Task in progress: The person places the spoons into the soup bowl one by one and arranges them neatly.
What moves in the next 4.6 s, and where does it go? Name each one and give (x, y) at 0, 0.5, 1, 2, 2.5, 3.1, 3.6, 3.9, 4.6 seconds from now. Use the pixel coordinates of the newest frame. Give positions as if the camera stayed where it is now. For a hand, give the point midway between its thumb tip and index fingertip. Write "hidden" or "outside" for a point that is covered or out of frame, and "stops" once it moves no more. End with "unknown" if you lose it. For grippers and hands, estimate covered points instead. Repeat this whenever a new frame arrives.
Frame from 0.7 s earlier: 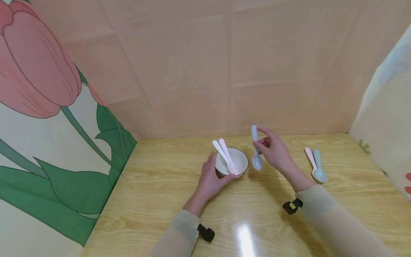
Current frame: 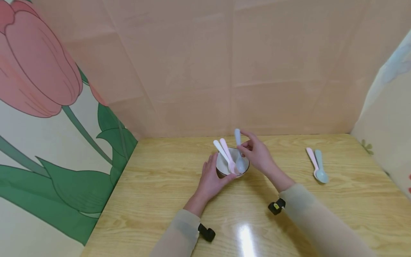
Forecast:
lavender-blue plastic spoon: (239, 151) (235, 153) (234, 154) stops
right hand: (247, 139) (243, 141) (241, 143) (240, 146) (241, 146) (249, 143) (262, 141) (270, 140) (292, 140)

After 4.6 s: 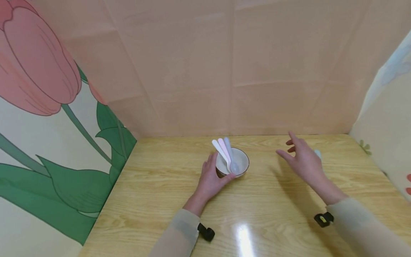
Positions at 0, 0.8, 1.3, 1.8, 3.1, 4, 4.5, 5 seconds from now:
teal plastic spoon: (319, 155) (319, 155) (319, 155) (319, 155) (319, 155) (319, 164) (319, 164) (318, 160)
right hand: (291, 140) (309, 140) (321, 142) (330, 143) (331, 149) (330, 152) (330, 152) (328, 149)

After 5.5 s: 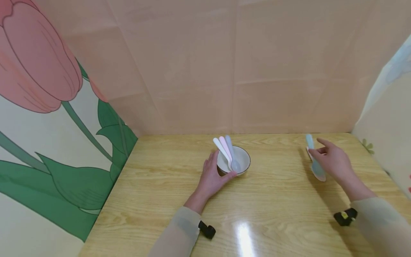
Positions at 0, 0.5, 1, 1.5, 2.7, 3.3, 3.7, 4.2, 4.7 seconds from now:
teal plastic spoon: (313, 155) (306, 153) (296, 150) (288, 149) (277, 147) (273, 144) (269, 146) (261, 145) (252, 144)
right hand: (322, 143) (313, 140) (302, 138) (293, 136) (280, 133) (278, 132) (275, 134) (268, 133) (259, 132)

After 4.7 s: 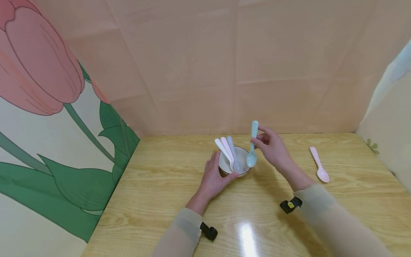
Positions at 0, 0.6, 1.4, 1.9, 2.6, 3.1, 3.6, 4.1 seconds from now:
teal plastic spoon: (253, 144) (243, 149) (238, 152) stops
right hand: (260, 132) (252, 134) (246, 139) (245, 141) (246, 144) (247, 144) (254, 143) (272, 142)

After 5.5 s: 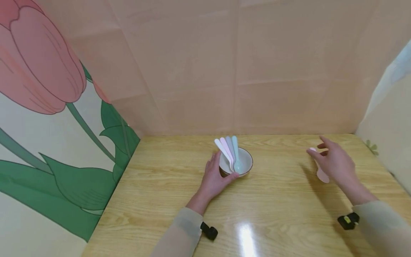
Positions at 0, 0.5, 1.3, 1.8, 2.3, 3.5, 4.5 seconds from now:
pink plastic spoon: (319, 166) (319, 166) (319, 166) (319, 166) (319, 165) (317, 165) (301, 150)
right hand: (322, 142) (333, 144) (334, 150) (332, 153) (331, 154) (327, 155) (308, 139)

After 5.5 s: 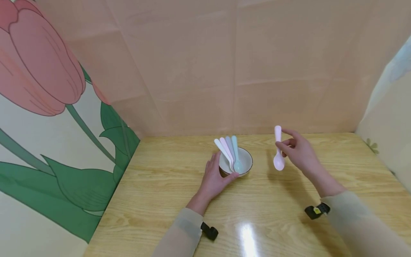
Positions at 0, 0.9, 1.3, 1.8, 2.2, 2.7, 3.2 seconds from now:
pink plastic spoon: (279, 148) (254, 148) (248, 150) (242, 151) (241, 152) stops
right hand: (286, 136) (263, 135) (258, 136) (251, 138) (250, 139) (248, 141) (248, 143)

